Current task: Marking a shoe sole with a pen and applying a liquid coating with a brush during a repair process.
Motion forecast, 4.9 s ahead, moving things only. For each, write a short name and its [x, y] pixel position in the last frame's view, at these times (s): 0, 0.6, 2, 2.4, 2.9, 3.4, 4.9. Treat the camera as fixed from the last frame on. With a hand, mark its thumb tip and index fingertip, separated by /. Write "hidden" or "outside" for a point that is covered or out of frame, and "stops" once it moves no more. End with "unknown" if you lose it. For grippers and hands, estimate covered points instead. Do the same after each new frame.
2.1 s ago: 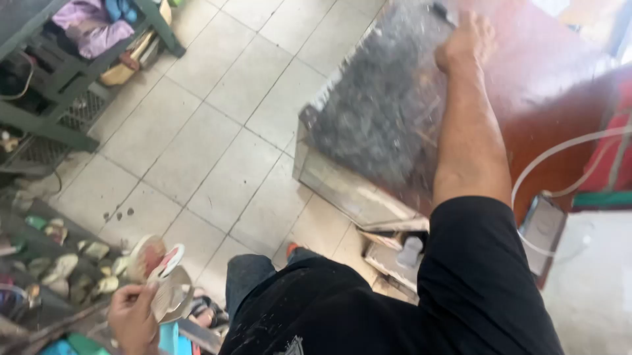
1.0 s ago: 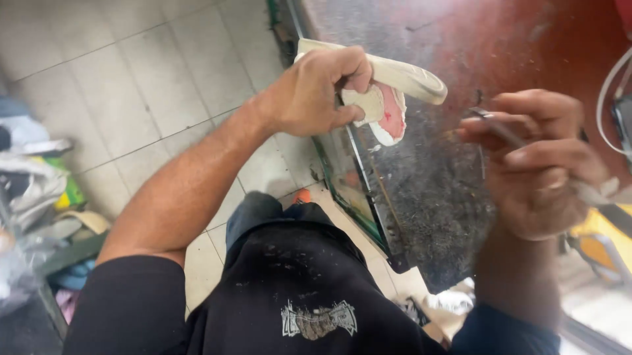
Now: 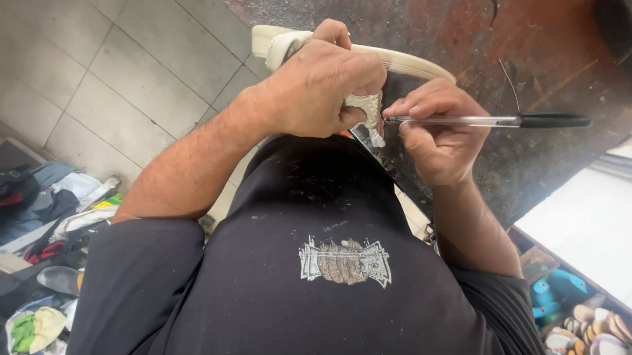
cream sandal with peeled sole: [360, 74] [361, 75] [362, 71] [365, 71] [365, 70] [365, 67] [341, 133]
clear ballpoint pen with black cap: [489, 121] [465, 133] [462, 137] [461, 138] [460, 135] [485, 133] [457, 64]
left hand: [346, 102]/[359, 92] [353, 106]/[365, 83] [350, 99]/[360, 85] [351, 100]/[362, 83] [349, 98]/[362, 82] [367, 111]/[359, 82] [360, 94]/[353, 82]
right hand: [404, 121]/[414, 116] [387, 125]/[395, 125] [384, 123]/[394, 127] [384, 123]/[394, 125] [383, 119]/[395, 123] [440, 129]/[439, 138] [482, 42]/[400, 67]

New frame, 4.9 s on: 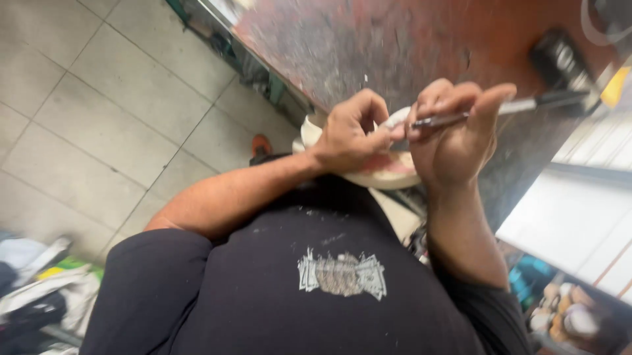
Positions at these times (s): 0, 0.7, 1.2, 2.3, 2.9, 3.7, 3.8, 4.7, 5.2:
cream sandal with peeled sole: [380, 163] [379, 164] [379, 166] [423, 226] [412, 227] stops
clear ballpoint pen with black cap: [499, 109] [471, 131] [457, 120] [540, 238] [525, 245] [507, 242] [506, 241] [504, 243] [502, 246]
left hand: [395, 131]/[387, 122] [372, 163]/[382, 137] [365, 161]/[362, 148] [425, 228]/[424, 205] [425, 220]/[432, 194] stops
right hand: [506, 94]/[441, 111] [441, 128]/[405, 138] [402, 144]/[401, 139] [476, 219]/[476, 222] [450, 222]/[462, 224] [442, 220]/[452, 223] [441, 219]/[451, 222] [440, 220]/[449, 227] [441, 219]/[448, 229]

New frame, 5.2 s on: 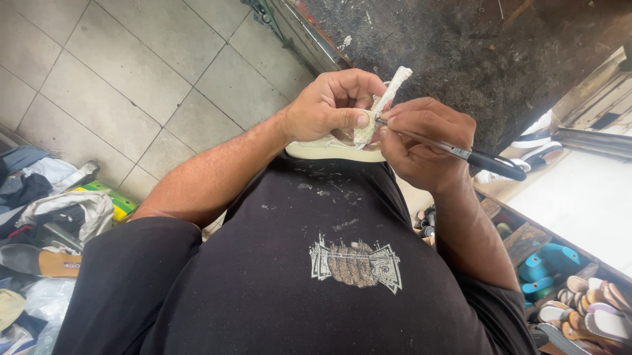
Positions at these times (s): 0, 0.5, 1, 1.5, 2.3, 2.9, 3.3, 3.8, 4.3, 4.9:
cream sandal with peeled sole: [354, 136] [354, 136] [355, 135] [310, 115] [378, 226] [586, 270] outside outside outside outside
clear ballpoint pen with black cap: [452, 149] [453, 149] [468, 143] outside [455, 28] hidden hidden hidden hidden hidden
left hand: [369, 124]/[384, 94] [369, 125]/[384, 93] [367, 125]/[384, 93] [292, 100]/[306, 69] [364, 219]/[382, 196] [594, 263]/[607, 251] outside outside outside outside
right hand: [385, 119]/[390, 129] [385, 118]/[388, 128] [389, 130]/[401, 132] [438, 47]/[440, 43] [456, 95]/[481, 74] [631, 316]/[625, 274] outside outside outside outside

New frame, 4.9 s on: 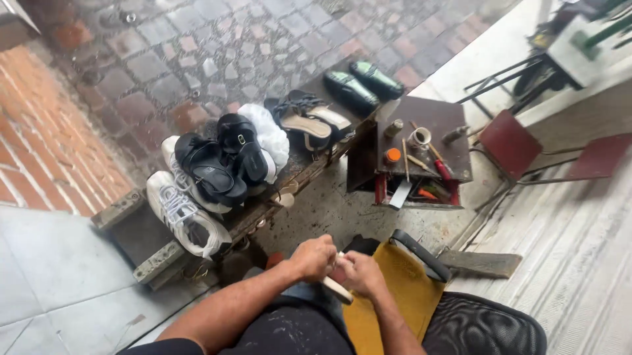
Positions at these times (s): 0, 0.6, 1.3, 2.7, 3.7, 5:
cream sandal with peeled sole: [336, 279] [382, 195] [286, 276] outside outside [264, 279]
clear ballpoint pen with black cap: hidden hidden hidden hidden outside [320, 277]
left hand: [331, 267]/[328, 266] [370, 192]/[372, 178] [274, 291]/[264, 281] outside outside [250, 281]/[251, 279]
right hand: [338, 261]/[340, 268] [384, 188]/[379, 178] [270, 265]/[260, 254] outside outside [311, 279]/[313, 275]

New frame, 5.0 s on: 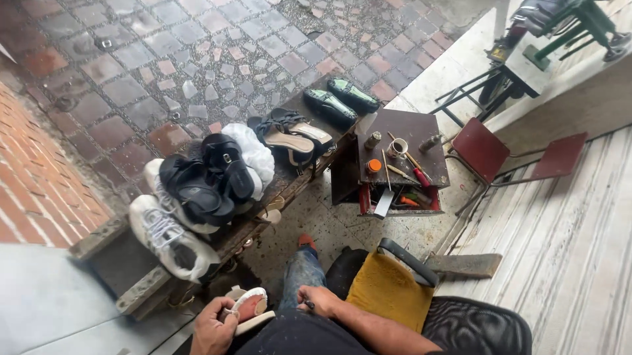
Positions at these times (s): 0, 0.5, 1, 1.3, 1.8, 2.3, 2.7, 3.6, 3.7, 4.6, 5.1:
cream sandal with peeled sole: [249, 311] [307, 242] [332, 238] [366, 268] [372, 277] [370, 279] [368, 279] [368, 280] [371, 278] [357, 273] [355, 274]
clear ballpoint pen with black cap: [308, 303] [360, 224] [352, 224] [383, 247] [394, 269] [387, 269] [386, 268] [399, 260] [396, 261] [379, 263] [380, 269]
left hand: [234, 314]/[236, 311] [297, 243]/[291, 238] [329, 240]/[321, 235] [359, 269]/[354, 265] [366, 278]/[361, 275] [364, 278]/[360, 276] [364, 277]/[359, 274] [375, 265]/[371, 265] [365, 267]/[364, 266] [362, 280]/[359, 273] [365, 279]/[358, 273]
right hand: [299, 306]/[301, 301] [346, 227]/[343, 229] [341, 230]/[333, 232] [365, 255]/[369, 258] [377, 273]/[380, 276] [373, 274]/[375, 277] [372, 273]/[374, 276] [389, 272]/[390, 268] [385, 276]/[388, 274] [365, 272]/[367, 270] [366, 276]/[370, 278]

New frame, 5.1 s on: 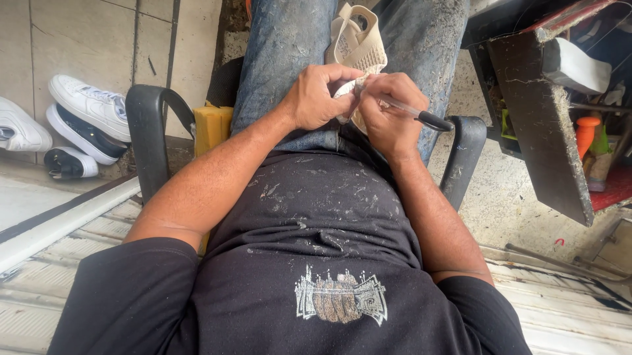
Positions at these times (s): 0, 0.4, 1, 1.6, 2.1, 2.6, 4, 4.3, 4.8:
cream sandal with peeled sole: [357, 67] [357, 66] [357, 66] [374, 79] [367, 122] [363, 129] [332, 9] [347, 10] [355, 7]
clear ballpoint pen with black cap: [407, 109] [407, 113] [404, 113] [486, 121] [478, 111] [431, 139] outside stops
left hand: [358, 94]/[364, 77] [359, 98]/[364, 78] [352, 102]/[363, 72] [365, 70]/[380, 34] [369, 131]/[393, 91] [361, 110]/[380, 85] [325, 15]/outside [351, 12]/[336, 2] [360, 14]/[345, 5]
right hand: [368, 86]/[368, 98] [371, 94]/[367, 101] [365, 97]/[366, 103] [437, 91]/[436, 87] [440, 95]/[438, 89] [397, 112]/[395, 116] outside [451, 146]/[485, 133] [450, 149]/[460, 144]

